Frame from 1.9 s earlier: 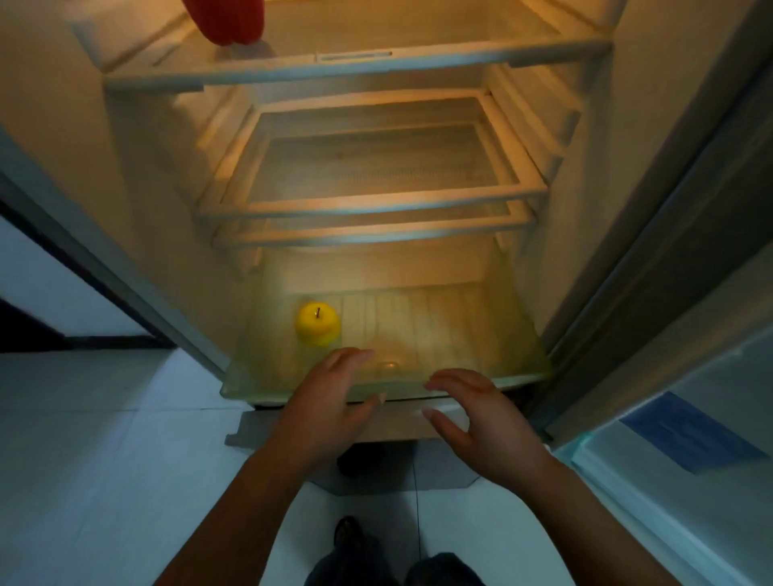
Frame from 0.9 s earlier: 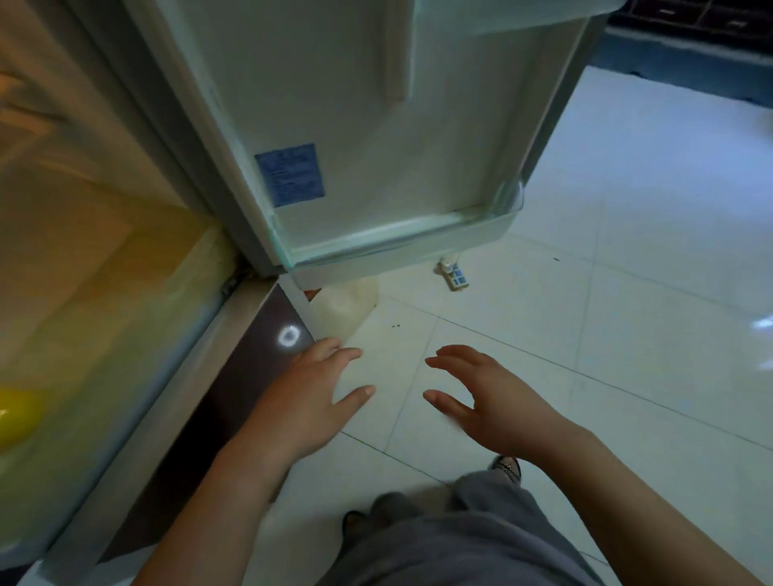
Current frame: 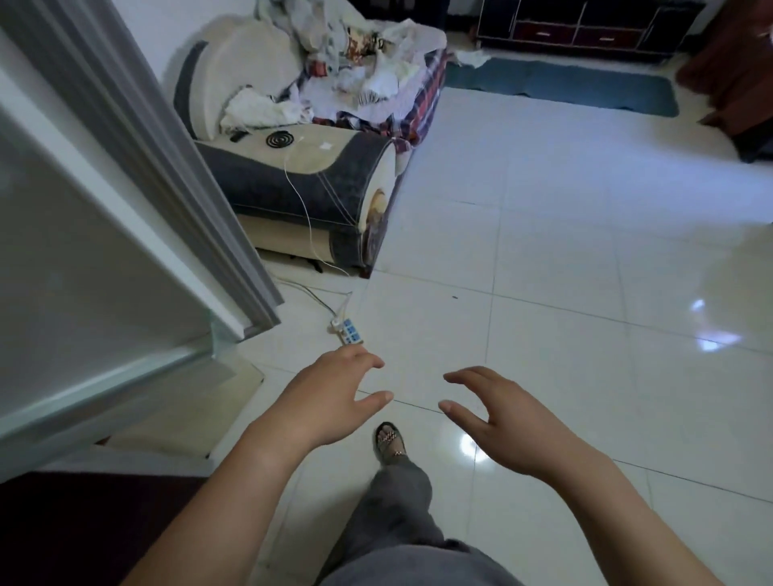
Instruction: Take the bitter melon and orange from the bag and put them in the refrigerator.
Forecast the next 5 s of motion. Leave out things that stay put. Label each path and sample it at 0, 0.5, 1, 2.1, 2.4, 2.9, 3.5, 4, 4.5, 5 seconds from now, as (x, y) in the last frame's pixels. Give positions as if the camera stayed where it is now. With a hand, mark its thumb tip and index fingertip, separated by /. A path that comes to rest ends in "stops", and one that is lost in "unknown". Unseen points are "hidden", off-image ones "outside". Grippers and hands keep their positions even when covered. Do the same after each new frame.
red plastic bag: hidden hidden (64, 376) (64, 376) (64, 376) (64, 376) (64, 376) (51, 369) (47, 369) (45, 364)
left hand: (395, 390)/(388, 357) (415, 174)/(408, 167) (337, 107)/(328, 113) (121, 160)/(111, 171) (64, 221)/(53, 236) (35, 313)/(10, 337) (52, 335)/(30, 352) (65, 341)/(47, 355) (71, 367)/(50, 393) (39, 361)/(21, 391)
right hand: (438, 400)/(438, 370) (432, 176)/(433, 177) (344, 129)/(342, 140) (137, 148)/(133, 156) (62, 188)/(60, 199) outside (16, 327)/outside (1, 307)/(1, 315) (30, 311)/(15, 320) (15, 301)/(11, 302)

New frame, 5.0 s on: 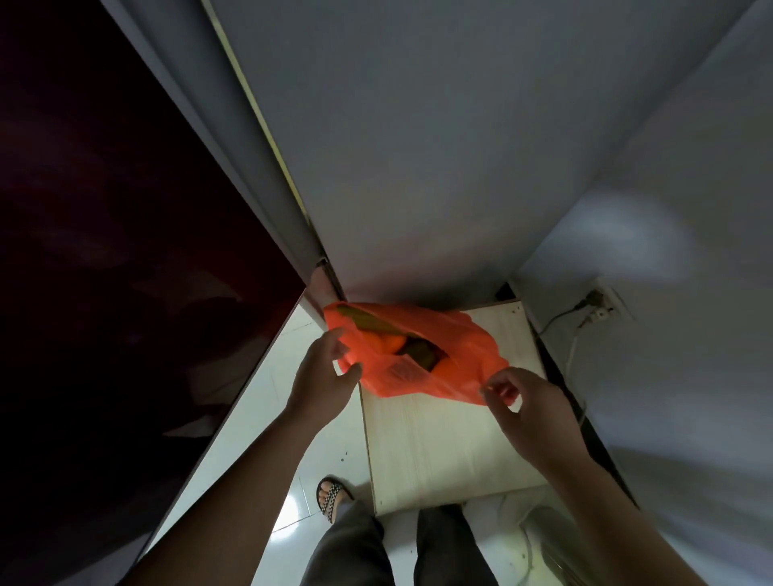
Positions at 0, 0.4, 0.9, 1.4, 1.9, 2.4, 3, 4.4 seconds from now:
red plastic bag: (417, 353) (417, 352) (475, 368) (484, 391) (464, 390) (456, 383) (467, 395) (464, 410)
green bitter melon: (372, 321) (376, 323) (456, 332) (450, 344) hidden hidden (466, 340) (446, 337)
orange: (458, 379) (467, 386) (480, 396) (491, 434) (481, 428) stops
left hand: (361, 365)/(346, 331) (358, 350)/(348, 334) (429, 318)/(426, 312) (422, 383)/(427, 351) (427, 344)/(428, 287) (422, 326)/(426, 300) (430, 319)/(437, 302) (425, 307)/(431, 310)
right hand: (482, 393)/(486, 388) (476, 399)/(479, 392) (581, 391)/(582, 386) (577, 429)/(578, 422) (490, 375)/(499, 347) (450, 366)/(477, 335) (490, 334)/(489, 329) (462, 336)/(461, 330)

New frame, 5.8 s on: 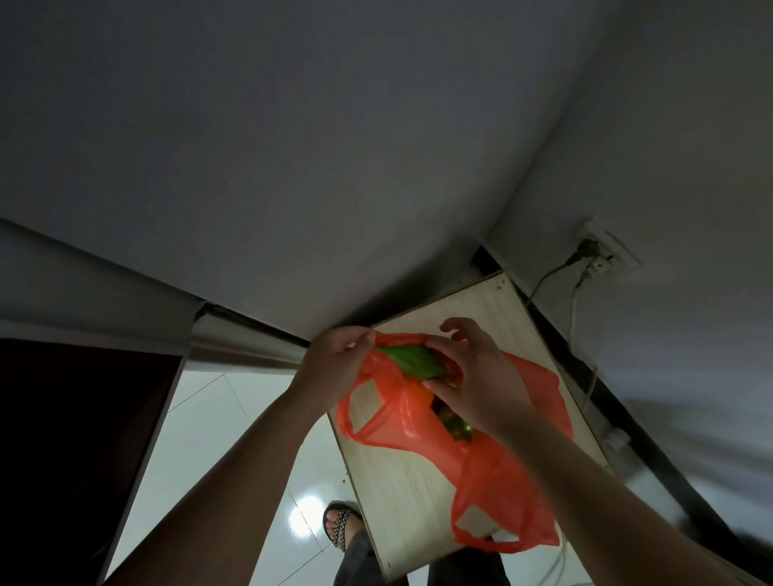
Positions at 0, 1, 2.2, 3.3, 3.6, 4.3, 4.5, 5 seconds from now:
red plastic bag: (457, 435) (475, 456) (464, 426) (463, 420) stops
green bitter melon: (413, 360) (493, 363) (400, 395) (444, 435) (425, 412) (386, 404) (377, 412) (358, 423)
orange: (494, 466) (494, 466) (494, 466) (494, 466) (494, 466) (448, 495) (437, 485) (444, 496)
left hand: (370, 330)/(384, 335) (480, 416)/(476, 345) (426, 436)/(404, 382) (481, 500)/(469, 460) (481, 485)/(449, 434) (412, 457)/(394, 408) (407, 469)/(383, 419) (384, 477)/(365, 430)
right hand: (422, 379)/(424, 338) (486, 392)/(505, 342) (464, 489)/(470, 437) (554, 485)/(548, 475) (550, 501)/(538, 479) (462, 505)/(460, 467) (436, 525)/(429, 478) (436, 514)/(448, 447)

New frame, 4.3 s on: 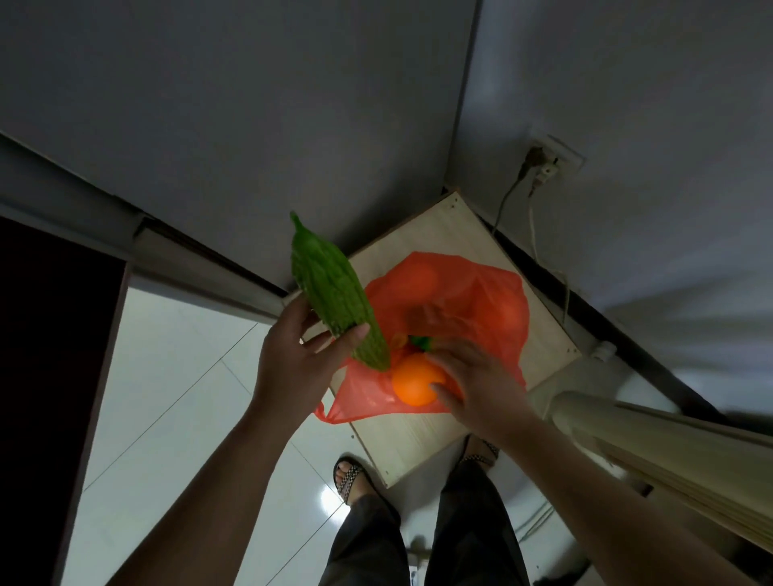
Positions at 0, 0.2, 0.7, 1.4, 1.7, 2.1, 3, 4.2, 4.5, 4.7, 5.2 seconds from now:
green bitter melon: (337, 295) (328, 303) (310, 316) (295, 426) outside outside hidden hidden hidden hidden hidden
orange: (417, 379) (414, 382) (422, 385) (519, 406) (474, 380) (402, 523) outside outside outside outside outside
left hand: (363, 330)/(343, 294) (358, 338)/(335, 307) (338, 349)/(319, 319) (357, 480)/(313, 385) outside/(291, 517) outside unknown
right hand: (431, 387)/(428, 358) (417, 419)/(406, 380) (414, 407)/(417, 347) (574, 500)/(578, 393) (542, 474)/(527, 331) outside/(415, 493) unknown

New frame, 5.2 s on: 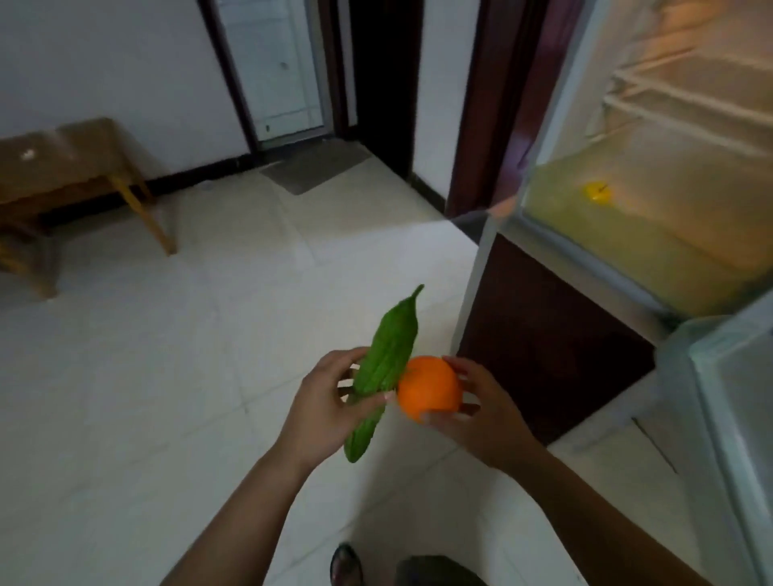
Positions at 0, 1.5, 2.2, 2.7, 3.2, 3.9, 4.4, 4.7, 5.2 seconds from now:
green bitter melon: (382, 372) (670, 103) outside outside outside outside outside outside outside
orange: (429, 389) (698, 120) outside outside outside outside outside outside (671, 155)
left hand: (393, 396)/(383, 351) (689, 63)/(698, 55) outside outside outside outside outside outside (643, 144)/(663, 127)
right hand: (420, 417)/(441, 362) (680, 145)/(726, 138) outside outside outside outside outside outside (650, 174)/(688, 172)

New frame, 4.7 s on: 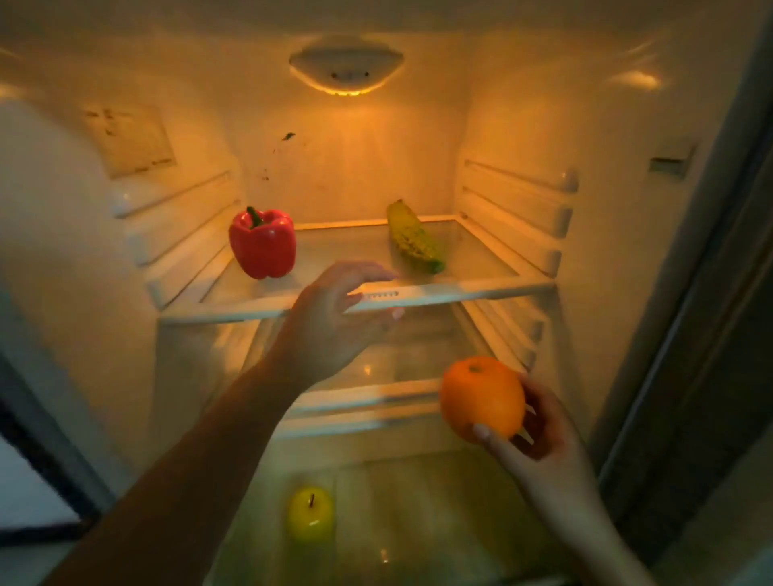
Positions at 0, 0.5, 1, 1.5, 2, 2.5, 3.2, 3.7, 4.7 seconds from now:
green bitter melon: (414, 238) (414, 238) (414, 238) (414, 238) (414, 238) (414, 238) (414, 238) (414, 238) (475, 236)
orange: (482, 399) (400, 510) (372, 503) (352, 504) (355, 497) (352, 487) stops
yellow apple: (312, 512) (312, 512) (312, 512) (310, 503) (309, 501) (307, 491) (300, 485) stops
left hand: (404, 312)/(399, 276) (354, 524)/(354, 481) (317, 526)/(313, 493) (310, 514)/(309, 491) (307, 528)/(304, 496) (309, 508)/(300, 488) (331, 481)/(327, 437) (362, 320)/(361, 275) (447, 258)/(448, 228)
right hand: (467, 443)/(501, 376) (392, 542)/(416, 486) (367, 534)/(380, 479) (350, 532)/(360, 481) (351, 524)/(363, 467) (350, 509)/(360, 460) (363, 488)/(365, 449) (428, 283)/(440, 255) (486, 262)/(494, 231)

